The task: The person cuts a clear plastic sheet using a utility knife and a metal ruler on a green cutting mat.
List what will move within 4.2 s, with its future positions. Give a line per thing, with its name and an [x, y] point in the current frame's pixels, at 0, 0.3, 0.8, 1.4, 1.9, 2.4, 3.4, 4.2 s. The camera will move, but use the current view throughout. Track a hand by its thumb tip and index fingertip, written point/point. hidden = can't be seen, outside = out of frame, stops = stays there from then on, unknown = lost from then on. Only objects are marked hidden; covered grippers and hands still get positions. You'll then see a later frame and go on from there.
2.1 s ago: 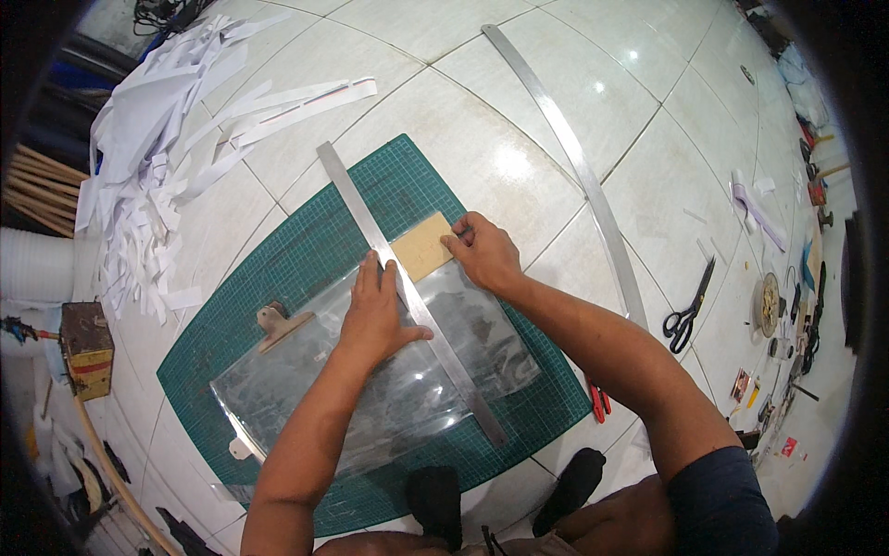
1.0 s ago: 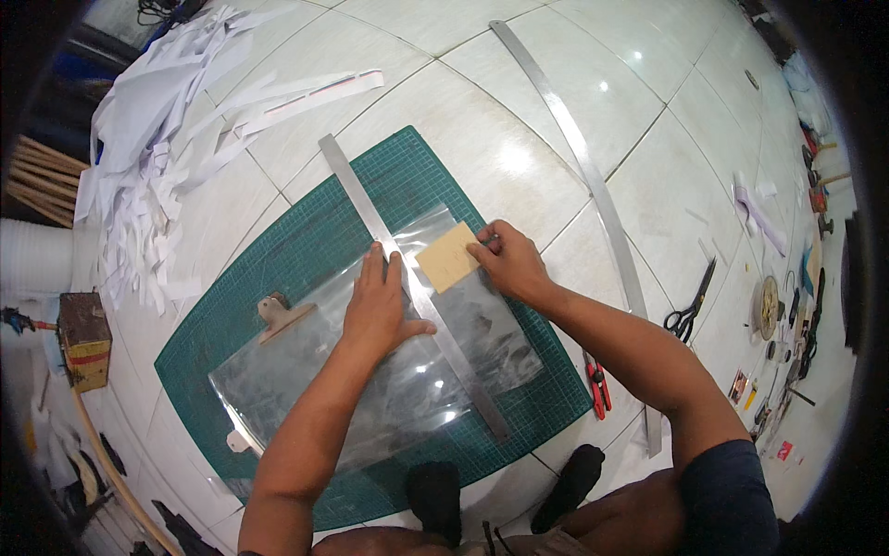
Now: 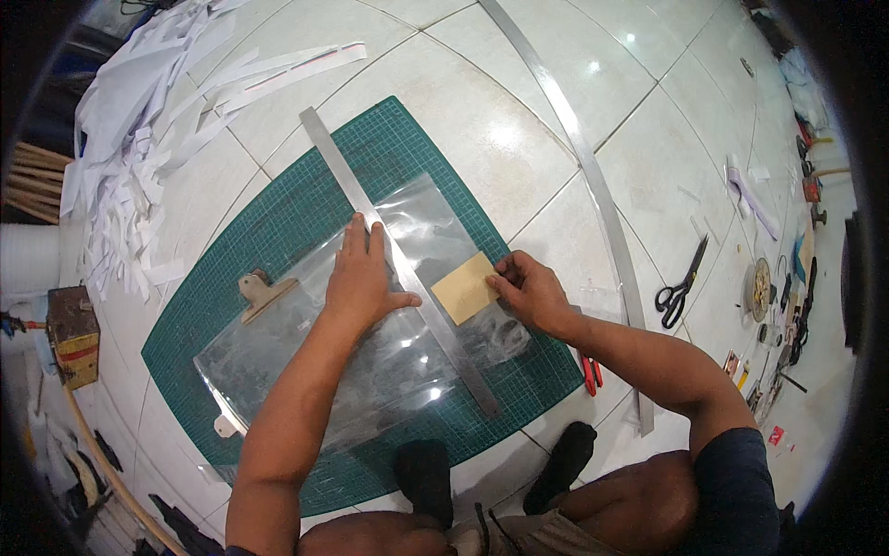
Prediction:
yellow rectangular card: [465, 288] [459, 290] [486, 307] [493, 323] [513, 228] [414, 211] [410, 209] [499, 300]
right hand: [490, 277]/[500, 271] [487, 283]/[498, 276] [512, 302]/[521, 294] [521, 316]/[527, 301] [541, 227]/[544, 211] [441, 201]/[447, 192] [437, 203]/[442, 190] [520, 291]/[522, 279]

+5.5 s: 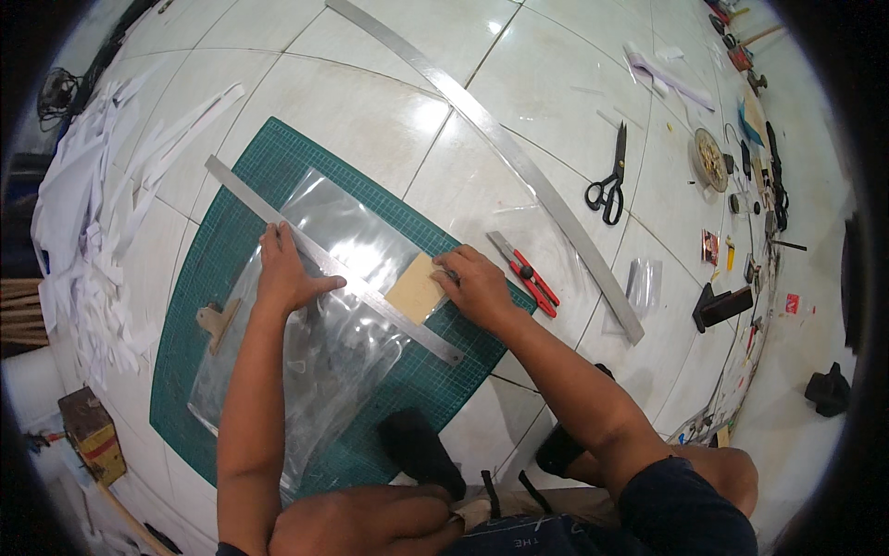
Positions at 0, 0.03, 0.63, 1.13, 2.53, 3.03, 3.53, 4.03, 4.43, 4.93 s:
yellow rectangular card: [417, 289] [415, 289] [408, 279] [409, 281] [335, 224] [336, 225] [367, 194] [390, 182] stops
short metal ruler: [326, 264] [325, 264] [325, 263] [325, 263] [321, 256] [324, 256] [325, 253] [311, 265] [296, 268] [290, 268]
left hand: [337, 287]/[277, 226] [337, 287]/[277, 226] [336, 285]/[276, 226] [337, 287]/[277, 227] [345, 289]/[285, 226] [347, 288]/[286, 227] [348, 286]/[288, 226] [315, 288]/[264, 226] [305, 287]/[256, 225] [294, 278]/[276, 251]
right hand: [433, 281]/[438, 263] [432, 281]/[438, 263] [416, 302]/[430, 250] [416, 303]/[432, 251] [345, 245]/[361, 199] [345, 244]/[362, 205] [369, 215]/[392, 171] [697, 229]/[703, 236] [697, 313]/[713, 325] [702, 297]/[722, 313]

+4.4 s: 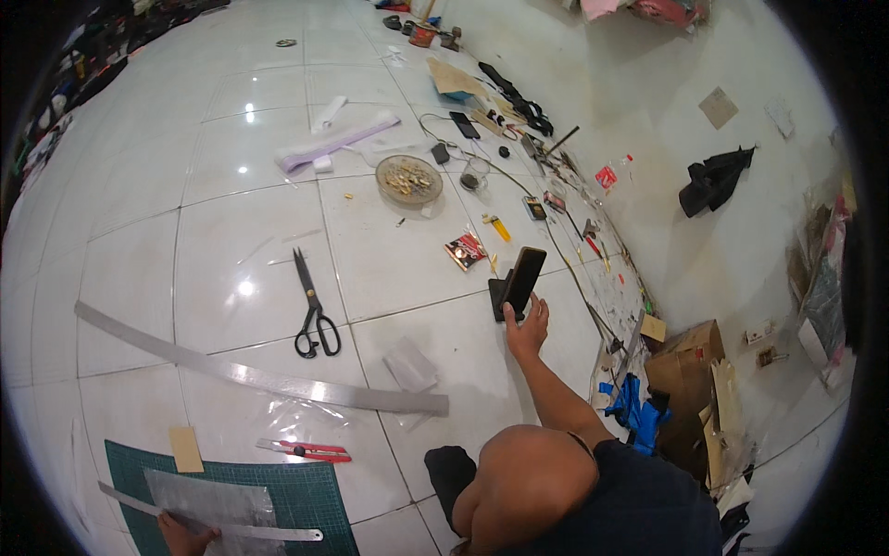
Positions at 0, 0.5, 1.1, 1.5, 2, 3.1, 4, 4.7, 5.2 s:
red utility knife: [306, 450] [306, 450] [306, 450] [306, 450] [306, 450] [306, 450] [228, 475] [174, 508] [242, 515]
left hand: [215, 535]/[157, 511] [206, 532]/[182, 521] [205, 532]/[182, 521] [211, 534]/[174, 516] [208, 532]/[171, 514] [227, 527]/[169, 510] [237, 522]/[173, 506] [228, 520]/[171, 506] [236, 522]/[171, 506]
right hand: [506, 307]/[534, 296] [499, 291]/[533, 279] [502, 292]/[533, 281] unknown

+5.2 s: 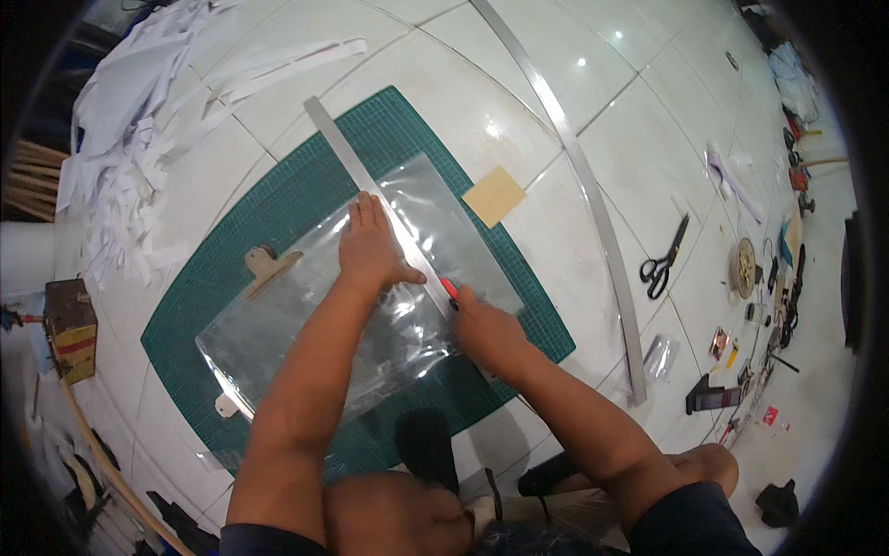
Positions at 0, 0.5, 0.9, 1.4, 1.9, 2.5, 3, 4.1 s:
red utility knife: [450, 291] [506, 368] [416, 224] [392, 209] [394, 210] [395, 210] [395, 209] [521, 289]
left hand: [419, 283]/[370, 200] [418, 279]/[371, 197] [415, 279]/[370, 201] [396, 260]/[373, 201] [397, 264]/[372, 201] [397, 261]/[373, 199] [396, 262]/[371, 199] [408, 281]/[361, 200]
right hand: [463, 316]/[468, 306] [520, 392]/[525, 384] [426, 257]/[439, 250] [402, 236]/[411, 225] [403, 237]/[412, 226] [401, 238]/[412, 227] [402, 235]/[412, 224] [515, 317]/[528, 309]

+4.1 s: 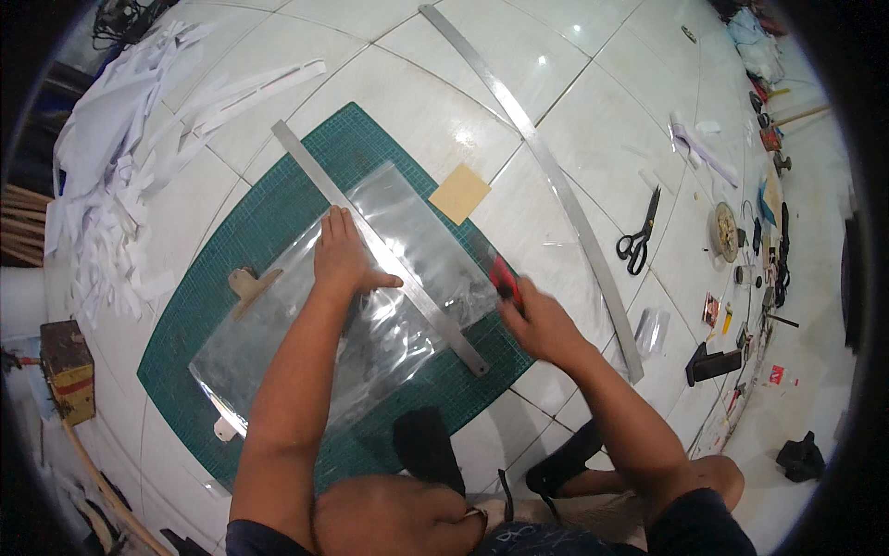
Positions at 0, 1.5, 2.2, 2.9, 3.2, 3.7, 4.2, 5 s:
yellow rectangular card: [460, 193] [460, 193] [460, 193] [463, 194] [465, 195] [427, 202] [344, 226] [341, 231]
short metal ruler: [379, 250] [369, 229] [345, 287] [346, 290] [345, 294] [342, 294] [348, 286] [347, 284]
red utility knife: [504, 279] [454, 339] [451, 370] [516, 337] stops
left hand: [394, 285]/[341, 211] [352, 330]/[319, 261] [348, 327]/[314, 270] [363, 302]/[313, 243] [367, 306]/[318, 242] [366, 313]/[318, 246] [363, 325]/[316, 253] [361, 319]/[314, 248]
right hand: [502, 307]/[514, 298] [467, 366]/[478, 346] [445, 378]/[464, 360] [473, 194]/[497, 183] [479, 192]/[500, 189] [450, 205]/[464, 191] [369, 217]/[379, 204] [365, 222]/[376, 208]

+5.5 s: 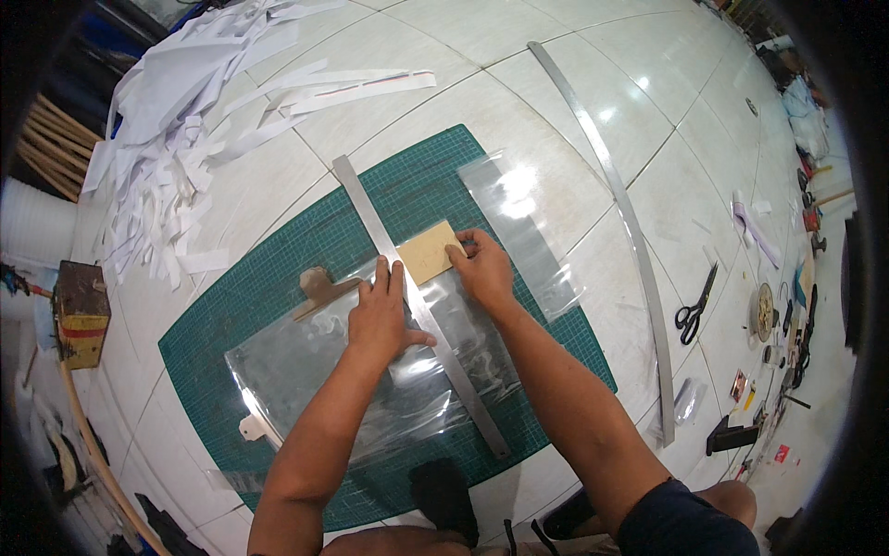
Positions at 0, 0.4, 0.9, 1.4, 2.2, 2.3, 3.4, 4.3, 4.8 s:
yellow rectangular card: [429, 253] [432, 252] [429, 252] [428, 252] [499, 371] [497, 372] [496, 373] [577, 339] [600, 329]
red utility knife: [579, 389] [579, 389] [579, 389] [579, 389] [579, 389] [579, 389] [579, 389] [579, 389] [555, 355]
right hand: [449, 249]/[460, 240] [450, 249]/[460, 240] [448, 249]/[457, 238] [446, 250]/[455, 239] [517, 367]/[524, 351] [513, 368]/[520, 352] [510, 370]/[519, 353] [597, 336]/[600, 328] [543, 380]/[557, 359]

